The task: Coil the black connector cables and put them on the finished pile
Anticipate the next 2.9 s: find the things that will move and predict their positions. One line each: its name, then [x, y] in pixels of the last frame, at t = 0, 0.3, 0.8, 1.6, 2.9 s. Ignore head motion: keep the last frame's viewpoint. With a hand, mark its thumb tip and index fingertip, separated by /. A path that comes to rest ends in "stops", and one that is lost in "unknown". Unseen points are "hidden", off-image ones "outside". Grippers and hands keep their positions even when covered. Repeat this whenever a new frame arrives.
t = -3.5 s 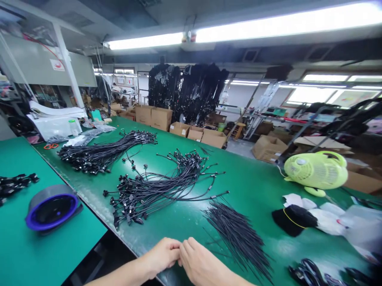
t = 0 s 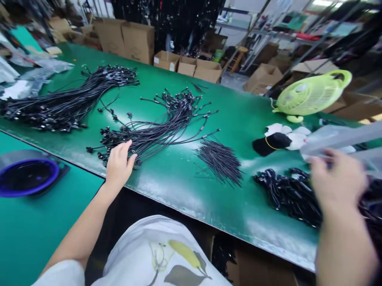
black connector cable: hidden hidden [182, 113] [206, 110] [182, 169]
left hand: [136, 153]/[133, 141] [156, 140]/[155, 142] [114, 136]/[117, 145] [149, 149]/[148, 159] [178, 174]/[179, 182]
right hand: [283, 153]/[281, 142] [171, 138]/[169, 128] [233, 102]/[228, 108] [259, 152]/[245, 149] [185, 169]/[186, 161]

